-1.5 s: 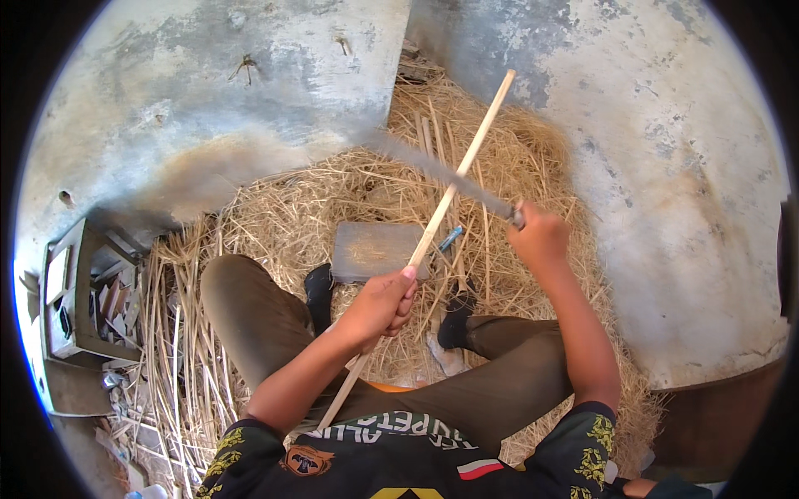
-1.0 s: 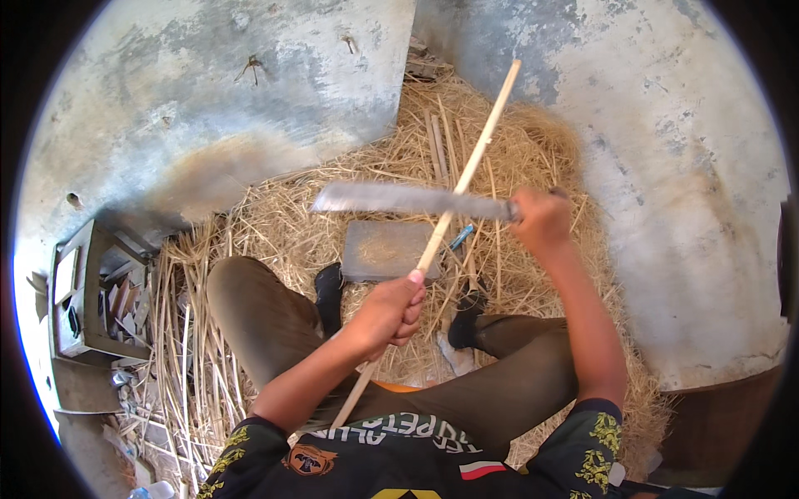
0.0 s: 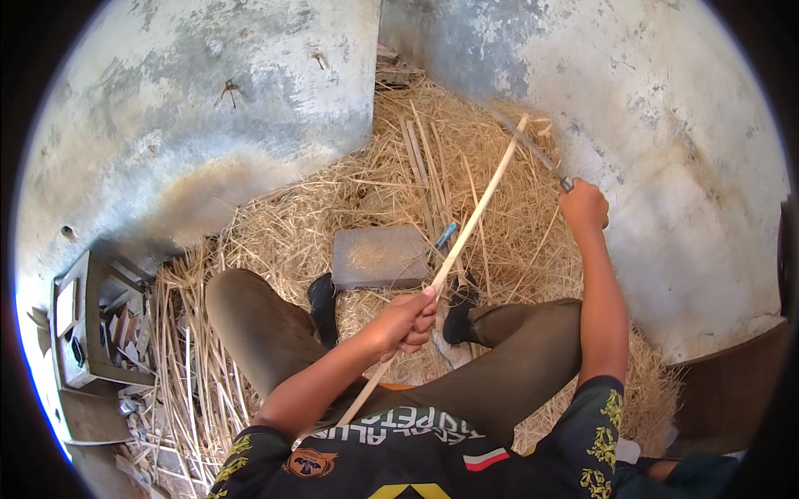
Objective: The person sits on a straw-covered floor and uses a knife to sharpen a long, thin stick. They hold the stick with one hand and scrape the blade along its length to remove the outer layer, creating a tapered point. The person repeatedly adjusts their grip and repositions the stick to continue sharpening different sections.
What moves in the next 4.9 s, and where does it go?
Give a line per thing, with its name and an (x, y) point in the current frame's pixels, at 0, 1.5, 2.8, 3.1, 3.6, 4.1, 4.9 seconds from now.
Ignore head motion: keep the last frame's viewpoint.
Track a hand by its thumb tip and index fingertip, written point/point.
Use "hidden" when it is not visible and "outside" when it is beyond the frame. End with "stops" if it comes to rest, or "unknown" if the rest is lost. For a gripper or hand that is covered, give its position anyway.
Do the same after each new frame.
long thin bamboo stick: (447, 264) (408, 245) (419, 252) (401, 249) (406, 253) (411, 258) (420, 258)
long-bladed knife: (534, 148) (424, 184) (480, 132) (451, 154) (469, 134) (472, 117) (476, 128)
left hand: (432, 284)/(424, 312) (401, 258)/(399, 286) (402, 275)/(397, 283) (398, 269)/(390, 277) (398, 270)/(390, 278) (404, 283)/(395, 288) (408, 293)/(398, 296)
right hand: (565, 192)/(572, 194) (487, 187)/(497, 193) (508, 182)/(515, 188) (498, 195)/(501, 197) (512, 180)/(519, 185) (527, 161)/(535, 162) (535, 164)/(542, 168)

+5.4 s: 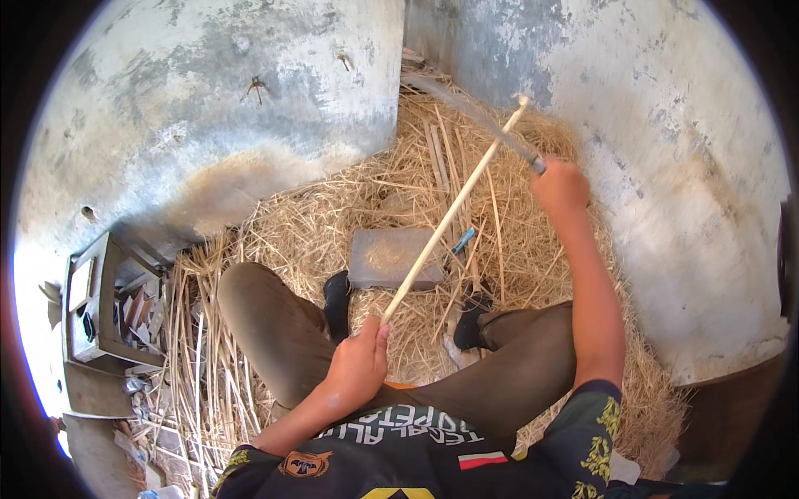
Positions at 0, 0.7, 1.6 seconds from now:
long thin bamboo stick: (415, 271) (404, 268) (241, 242)
long-bladed knife: (487, 122) (593, 111) (431, 149)
left hand: (387, 331)/(378, 334) (380, 315)/(377, 333) (389, 243)/(354, 250)
right hand: (538, 174)/(546, 182) (590, 175)/(591, 184) (438, 225)/(450, 226)

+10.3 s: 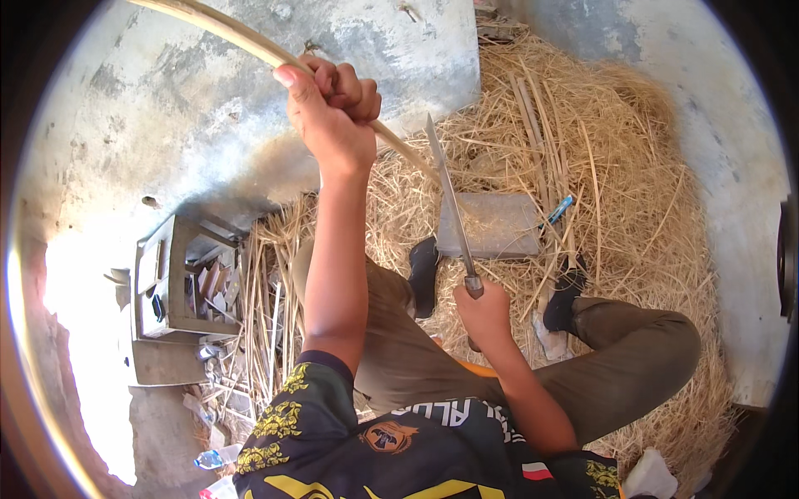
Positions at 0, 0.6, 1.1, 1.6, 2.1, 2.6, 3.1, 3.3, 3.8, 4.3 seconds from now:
long thin bamboo stick: (372, 122) (377, 139) (370, 139) (384, 145) (385, 154) (360, 148) (368, 159) (375, 160) stops
long-bladed knife: (453, 212) (489, 187) (484, 182) (432, 193) (457, 219) (478, 244) (454, 230) (429, 214) (430, 212) (452, 216)
left hand: (269, 71)/(326, 92) (263, 88)/(325, 111) (255, 90)/(319, 108) (255, 101)/(323, 117) (251, 113)/(322, 120) (241, 109)/(305, 117) (250, 115)/(312, 126) (249, 107)/(308, 124) (252, 106)/(311, 127) (280, 83)/(317, 103)
right hand: (458, 288)/(464, 302) (466, 278)/(467, 295) (462, 276)/(465, 288) (444, 268)/(451, 281) (456, 276)/(462, 287) (472, 285)/(477, 295) (451, 284)/(452, 291) (438, 281)/(442, 290) (439, 281)/(441, 290) (446, 280)/(448, 292)

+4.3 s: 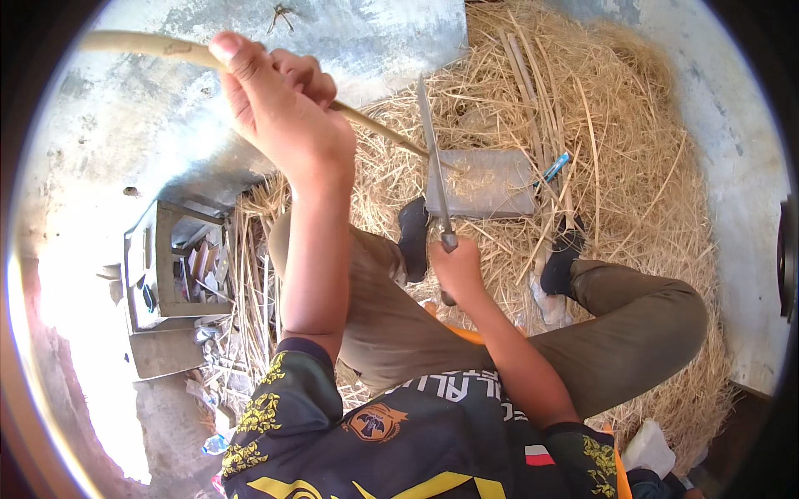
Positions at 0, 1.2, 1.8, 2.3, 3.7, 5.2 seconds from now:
long thin bamboo stick: (342, 110) (378, 115) (350, 97) (330, 101) (325, 103) (330, 106)
long-bladed knife: (437, 175) (440, 173) (431, 164) (427, 169) (467, 202) (460, 204)
left hand: (219, 45)/(268, 61) (205, 64)/(298, 91) (205, 49)/(289, 75) (189, 62)/(270, 81) (183, 85)/(263, 69) (191, 72)/(282, 61)
right hand: (434, 243)/(437, 256) (441, 240)/(444, 251) (437, 236)/(441, 246) (444, 239)/(448, 250) (463, 247)/(468, 260) (467, 246)/(471, 258)

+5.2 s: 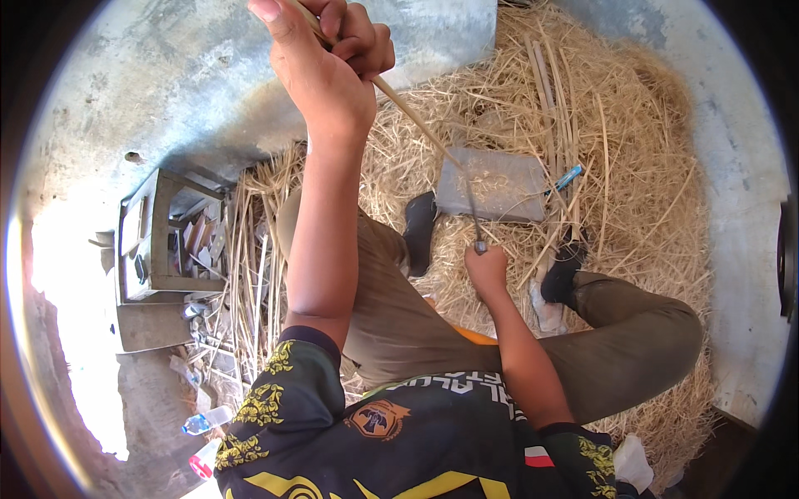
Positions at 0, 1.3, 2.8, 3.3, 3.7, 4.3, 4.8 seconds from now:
long thin bamboo stick: (378, 82) (360, 78) (340, 80) (342, 80) (337, 81) (358, 84) (356, 82)
long-bladed knife: (472, 203) (503, 178) (470, 192) (478, 210) (476, 202) (508, 151) (498, 147)
left hand: (234, 19)/(330, 28) (241, 4)/(309, 25) (225, 16)/(284, 35) (229, 12)/(286, 34) (225, 14)/(282, 32) (256, 5)/(302, 30) (258, 5)/(301, 28)
right hand: (474, 246)/(477, 258) (484, 228)/(484, 243) (472, 241)/(476, 256) (475, 255)/(479, 265) (471, 242)/(476, 254) (459, 230)/(460, 250) (464, 233)/(467, 250)

